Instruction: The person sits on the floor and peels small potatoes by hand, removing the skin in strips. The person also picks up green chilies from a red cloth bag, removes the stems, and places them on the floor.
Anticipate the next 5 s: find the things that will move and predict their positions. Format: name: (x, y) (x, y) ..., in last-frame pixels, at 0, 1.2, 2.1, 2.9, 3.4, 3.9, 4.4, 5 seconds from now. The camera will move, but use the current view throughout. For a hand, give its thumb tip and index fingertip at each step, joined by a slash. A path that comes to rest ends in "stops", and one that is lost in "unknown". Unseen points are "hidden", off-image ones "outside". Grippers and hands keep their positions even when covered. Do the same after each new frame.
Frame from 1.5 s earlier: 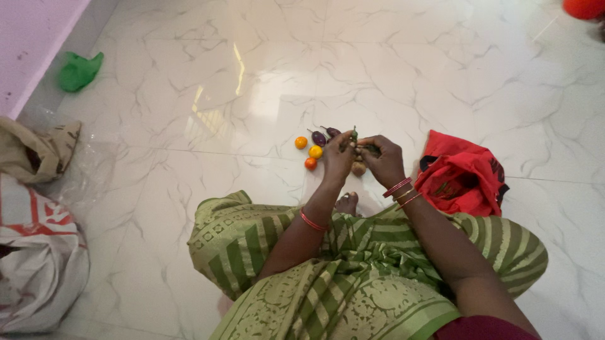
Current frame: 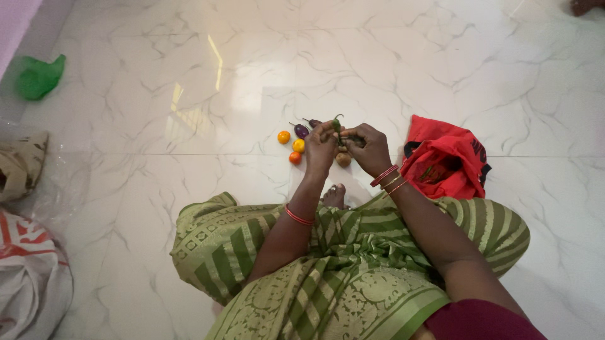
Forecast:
small bunch of green chilies: (344, 134) (377, 167) (375, 166) (375, 166) (375, 166) (375, 166) (375, 166) hidden
left hand: (336, 135)/(336, 123) (352, 143)/(347, 132) (349, 138)/(347, 134) (361, 141)/(360, 137) (359, 141)/(359, 136) (359, 136)/(358, 130) (362, 137)/(359, 132) (351, 137)/(352, 126)
right hand: (347, 142)/(344, 132) (374, 160)/(381, 164) (409, 145)/(418, 143) (411, 145)/(428, 138) (404, 149)/(431, 135) (407, 149)/(429, 139) (422, 147)/(429, 149) (355, 135)/(348, 124)

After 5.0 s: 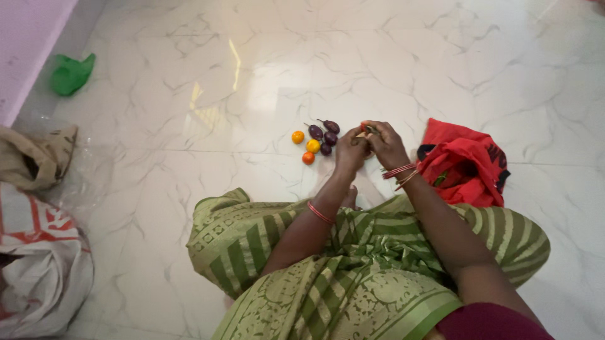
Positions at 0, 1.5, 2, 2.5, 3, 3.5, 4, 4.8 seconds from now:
small red chili: (363, 127) (351, 127) (350, 128) (350, 128) (358, 129) (359, 126) (369, 140) (365, 131)
left hand: (367, 139)/(367, 127) (356, 127)/(361, 129) (365, 133)/(367, 131) (357, 131)/(357, 122) (360, 134)/(365, 125) (362, 140)/(360, 122) (372, 143)/(370, 134) (361, 142)/(361, 128)
right hand: (371, 136)/(364, 125) (368, 135)/(367, 122) (362, 134)/(363, 122) (368, 140)/(364, 129) (371, 134)/(368, 126) (368, 137)/(368, 126) (375, 131)/(378, 120) (371, 136)/(372, 125)

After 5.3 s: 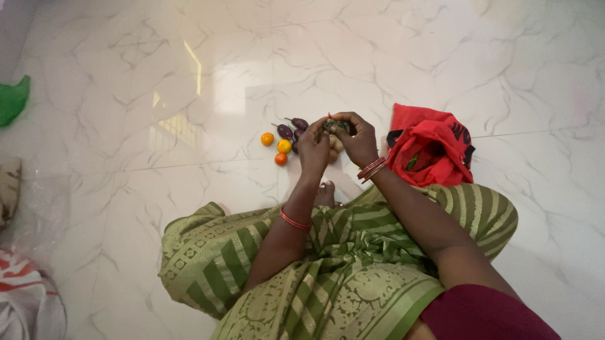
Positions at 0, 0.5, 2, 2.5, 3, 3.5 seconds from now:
dark green vegetable clump: (337, 126) (336, 124) (343, 122) (374, 249) (342, 132) (341, 133)
small red chili: (328, 118) (327, 116) (323, 123) (314, 123) (328, 124) hidden
right hand: (334, 129)/(335, 118) (335, 127)/(335, 117) (334, 128)/(336, 107) (353, 241)/(353, 222) (339, 136)/(335, 123) (338, 134)/(336, 123)

